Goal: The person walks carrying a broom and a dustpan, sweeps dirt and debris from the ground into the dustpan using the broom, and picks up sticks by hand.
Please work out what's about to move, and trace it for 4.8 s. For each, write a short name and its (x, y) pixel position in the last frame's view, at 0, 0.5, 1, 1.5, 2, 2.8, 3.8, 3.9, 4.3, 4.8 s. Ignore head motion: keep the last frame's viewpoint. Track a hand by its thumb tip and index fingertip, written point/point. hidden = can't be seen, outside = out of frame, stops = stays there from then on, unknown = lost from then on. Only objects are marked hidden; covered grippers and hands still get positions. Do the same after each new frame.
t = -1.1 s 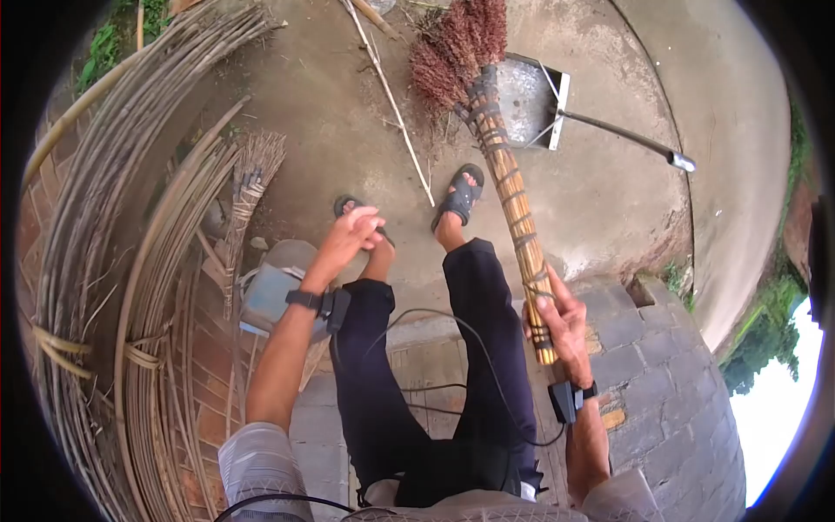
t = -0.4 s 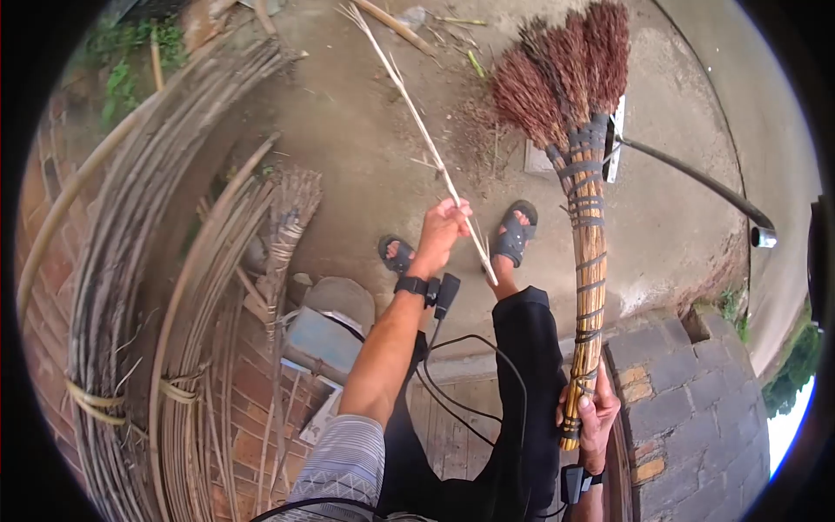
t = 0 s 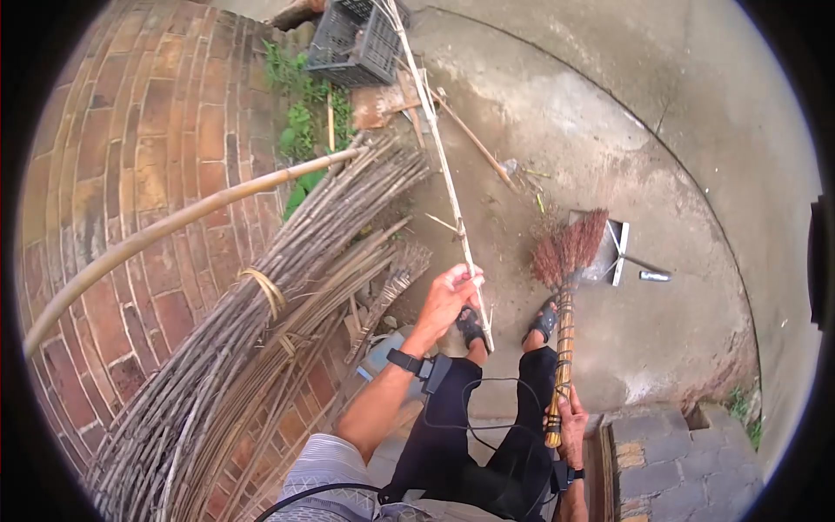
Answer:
reddish straw broom: (566, 307) (556, 288) (446, 206) (500, 271) (521, 158) outside outside outside (494, 4) (478, 10)
thin pale stick: (444, 170) (171, 137) (398, 111) (398, 111) (398, 111) (398, 111) (398, 111) (398, 111) (367, 110) (381, 97)
left hand: (480, 277)/(482, 272) (210, 112)/(218, 102) (417, 260)/(426, 243) (414, 304)/(423, 294) (396, 300)/(405, 288) (357, 180)/(361, 178) (414, 89)/(409, 100) (415, 90)/(409, 103) (411, 113)/(404, 125) (407, 106)/(405, 107)
right hand: (562, 394)/(571, 378) (550, 393)/(564, 374) (465, 251)/(475, 245) (506, 340)/(515, 331) (530, 234)/(548, 224) outside/(503, 4) outside outside outside outside

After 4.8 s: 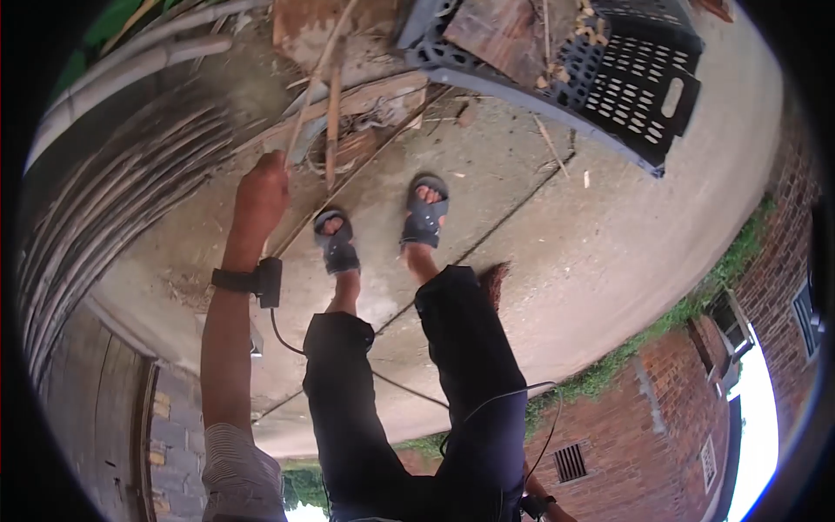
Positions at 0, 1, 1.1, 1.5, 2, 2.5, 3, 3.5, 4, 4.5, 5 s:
reddish straw broom: (494, 287) (432, 352) (433, 363) (502, 336) (538, 426) (505, 384) (261, 408) (224, 463) (214, 442) (158, 414) (199, 437)
thin pale stick: (313, 85) (328, 196) (304, 219) (196, 343) hidden hidden hidden hidden hidden hidden hidden
long tan bamboo stick: (355, 172) (359, 214) (345, 231) (279, 322) hidden hidden hidden hidden hidden hidden hidden
left hand: (285, 167)/(281, 162) (292, 295)/(288, 290) (281, 330)/(274, 324) (247, 439)/(232, 433) unknown
right hand: (490, 428)/(487, 416) (509, 450)/(508, 431) (511, 459)/(509, 439) (520, 453)/(517, 441) (554, 471)/(556, 469) (595, 455)/(608, 427) (354, 459)/(340, 432) (280, 501)/(273, 484) (250, 462)/(251, 460) (209, 443)/(193, 424) (241, 472)/(226, 446)

